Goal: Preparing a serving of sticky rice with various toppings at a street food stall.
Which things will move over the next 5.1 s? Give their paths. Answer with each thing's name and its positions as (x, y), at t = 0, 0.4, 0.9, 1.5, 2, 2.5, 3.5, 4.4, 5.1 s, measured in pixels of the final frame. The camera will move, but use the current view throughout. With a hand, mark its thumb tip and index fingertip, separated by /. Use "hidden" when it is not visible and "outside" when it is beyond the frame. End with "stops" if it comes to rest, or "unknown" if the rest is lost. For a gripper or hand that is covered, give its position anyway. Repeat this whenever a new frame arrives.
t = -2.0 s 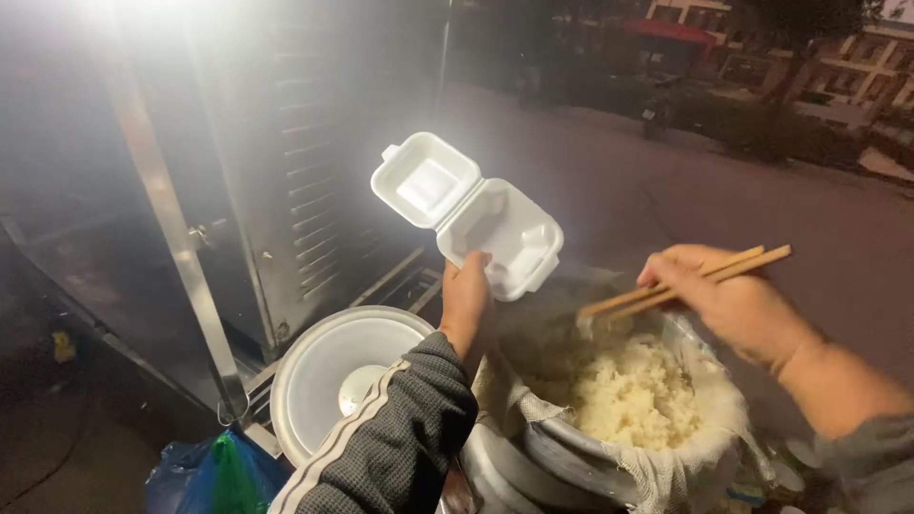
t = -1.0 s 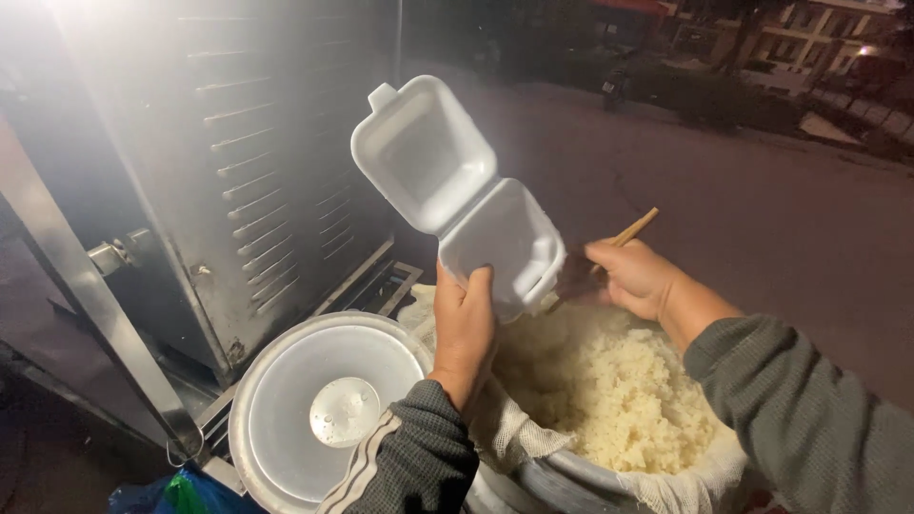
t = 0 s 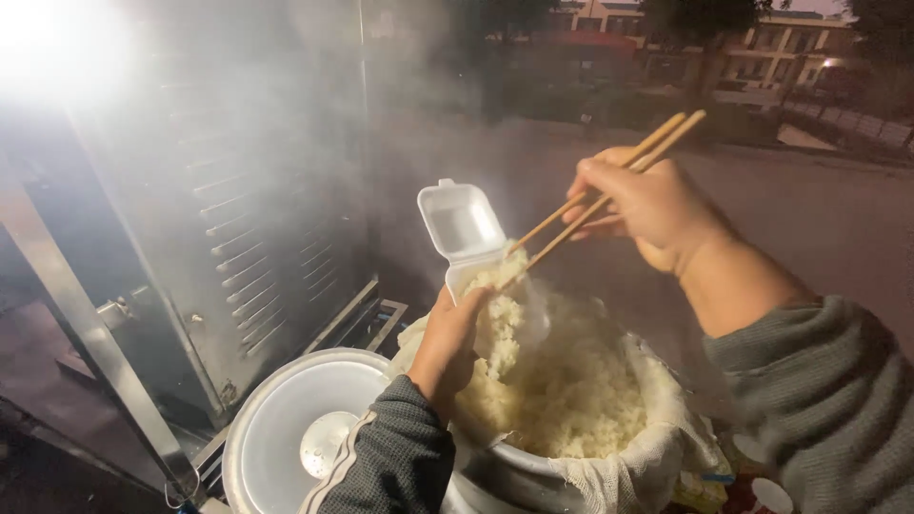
white foam clamshell box: (478, 260) (415, 268) (459, 272) (373, 269) (382, 263) (430, 265) (395, 296) (481, 343) outside
pair of wooden chopsticks: (603, 197) (623, 307) (636, 235) (590, 319) (644, 249) (625, 258) (547, 434) stops
clump of sticky rice: (500, 303) (458, 284) (481, 290) (415, 284) (425, 280) hidden hidden hidden hidden
clump of sticky rice: hidden hidden hidden hidden (522, 265) (474, 266) hidden hidden hidden
left hand: (492, 287)/(491, 266) (426, 272)/(421, 267) (495, 280)/(489, 261) (424, 250)/(385, 255) (407, 268)/(389, 259) (457, 279)/(433, 257) (473, 295)/(415, 284) (528, 419)/(500, 337) outside
right hand: (582, 172)/(575, 194) (624, 259)/(610, 298) (646, 186)/(622, 224) (573, 296)/(574, 319) (655, 217)/(641, 237) (636, 236)/(623, 223) (490, 330)/(490, 306) (546, 338)/(542, 323) outside

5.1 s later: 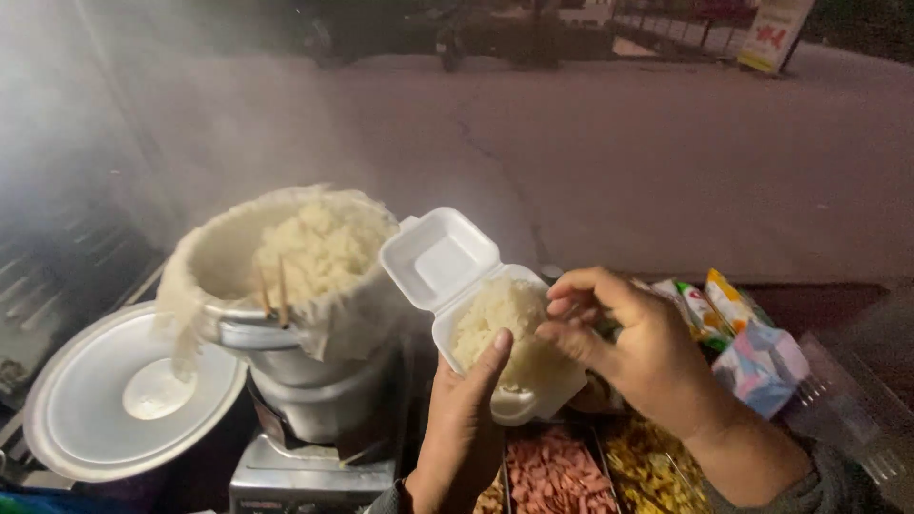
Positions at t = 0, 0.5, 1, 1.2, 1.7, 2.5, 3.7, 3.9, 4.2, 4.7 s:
white foam clamshell box: (478, 303) (570, 403) (480, 458) (474, 445) (479, 416) (494, 386) (462, 484) (461, 487) (468, 489) (508, 470)
metal tongs: hidden hidden hidden hidden hidden hidden (673, 495) outside outside (616, 497)
left hand: (503, 336)/(494, 297) (544, 400)/(578, 401) (452, 452)/(491, 466) (450, 434)/(482, 451) (461, 410)/(483, 415) (470, 384)/(499, 384) (433, 477)/(462, 487) (431, 484)/(467, 495) (439, 481)/(475, 489) (488, 463)/(521, 470)
right hand: (543, 332)/(551, 301) (599, 412)/(605, 411) (590, 429)/(588, 425) (565, 391)/(567, 395) (557, 359)/(542, 367) (573, 361)/(562, 364) outside outside outside outside

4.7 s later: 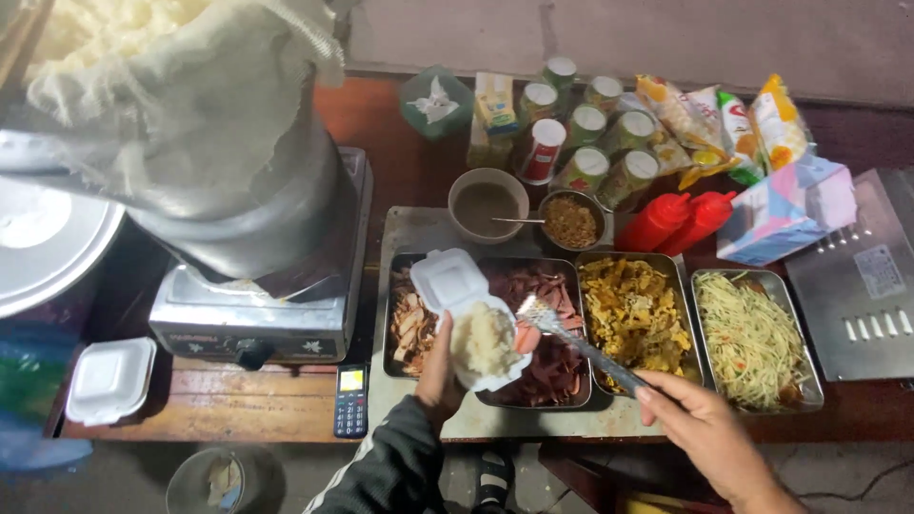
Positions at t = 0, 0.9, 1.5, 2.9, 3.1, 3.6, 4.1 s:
white foam clamshell box: (468, 317) (484, 304) (470, 301) (439, 328) (410, 353) (371, 405) (376, 377)
metal tongs: (586, 348) (593, 355) (592, 361) (595, 306) (582, 340) (501, 321) (496, 341)
left hand: (445, 312)/(484, 314) (493, 322)/(488, 306) (470, 310)/(489, 307) (396, 328)/(446, 315) (367, 360)/(420, 346) (323, 429)/(366, 387) (329, 393)/(387, 357)
right hand: (644, 397)/(627, 374) (639, 395)/(628, 367) (633, 404)/(626, 376) (637, 339)/(630, 318) (615, 365)/(609, 349) (528, 332)/(524, 331) (561, 365)/(539, 349)

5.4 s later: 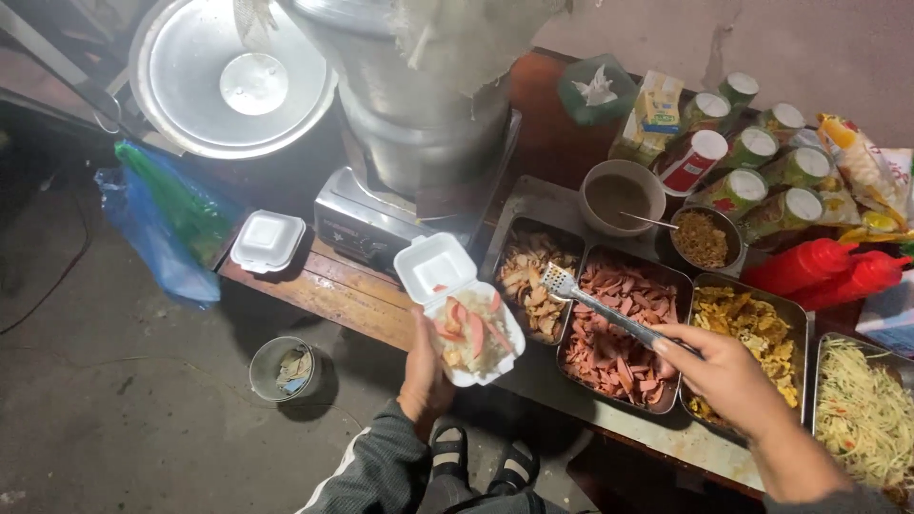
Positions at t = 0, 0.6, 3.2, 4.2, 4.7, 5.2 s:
white foam clamshell box: (457, 307) (510, 281) hidden hidden hidden hidden
metal tongs: (617, 316) (628, 335) hidden hidden hidden hidden
left hand: (415, 309)/(464, 301) (475, 277)/(516, 274) unknown
right hand: (664, 351)/(651, 329) (671, 379)/(663, 347) outside outside outside outside

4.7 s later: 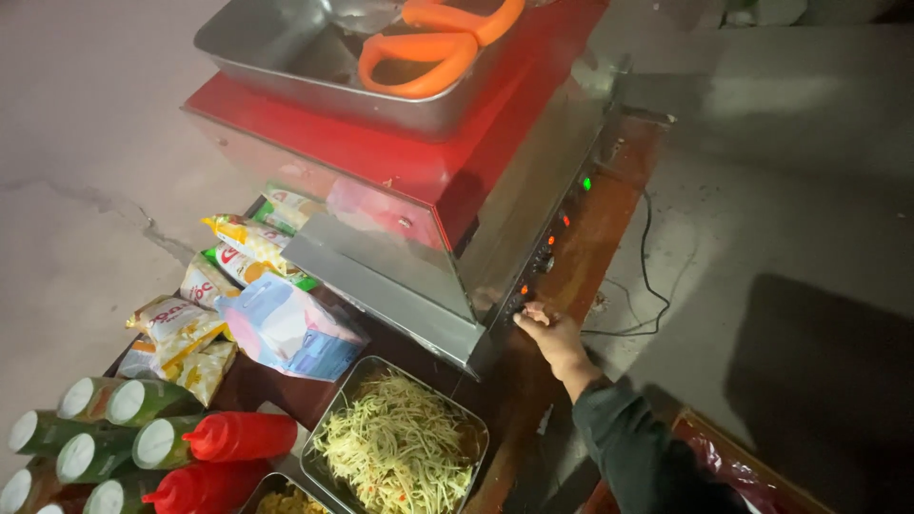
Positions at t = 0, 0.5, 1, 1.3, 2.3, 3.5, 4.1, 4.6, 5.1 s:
red squeeze bottle: (243, 437) (243, 437) (243, 437) (243, 437) (243, 437) (243, 437) (243, 437) (243, 437) (243, 481)
right hand: (512, 316)/(523, 309) (540, 373)/(543, 365) outside outside outside outside outside outside (225, 473)/(237, 467)

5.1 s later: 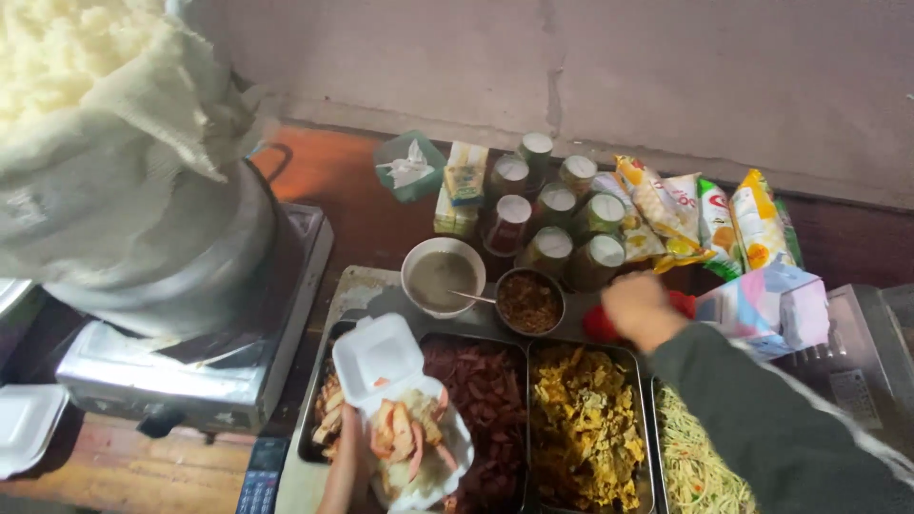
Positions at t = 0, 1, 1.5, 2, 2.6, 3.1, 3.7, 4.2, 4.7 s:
white foam clamshell box: (401, 407) (444, 395) (447, 401) (455, 396) (367, 415) (357, 406) (391, 378) (415, 348) (460, 352)
metal tongs: hidden hidden hidden hidden hidden (528, 460) (563, 329) (576, 333) (584, 401)
red squeeze bottle: (607, 320) (593, 365) (586, 344) (643, 297) (599, 326) (611, 318) stops
left hand: (349, 403)/(400, 397) (390, 365)/(467, 370) (400, 361)/(460, 370) (397, 390)/(474, 375) (304, 426)/(373, 390) (296, 409)/(369, 378) (336, 375)/(400, 358) (364, 335)/(422, 336) (418, 344)/(463, 333)
right hand: (620, 308)/(622, 312) (527, 413)/(575, 344) (522, 386)/(576, 334) (627, 297)/(636, 286) (601, 321)/(599, 307) (512, 498)/(532, 440) (570, 347)/(583, 339) (597, 362)/(596, 352) (629, 459)/(618, 423)

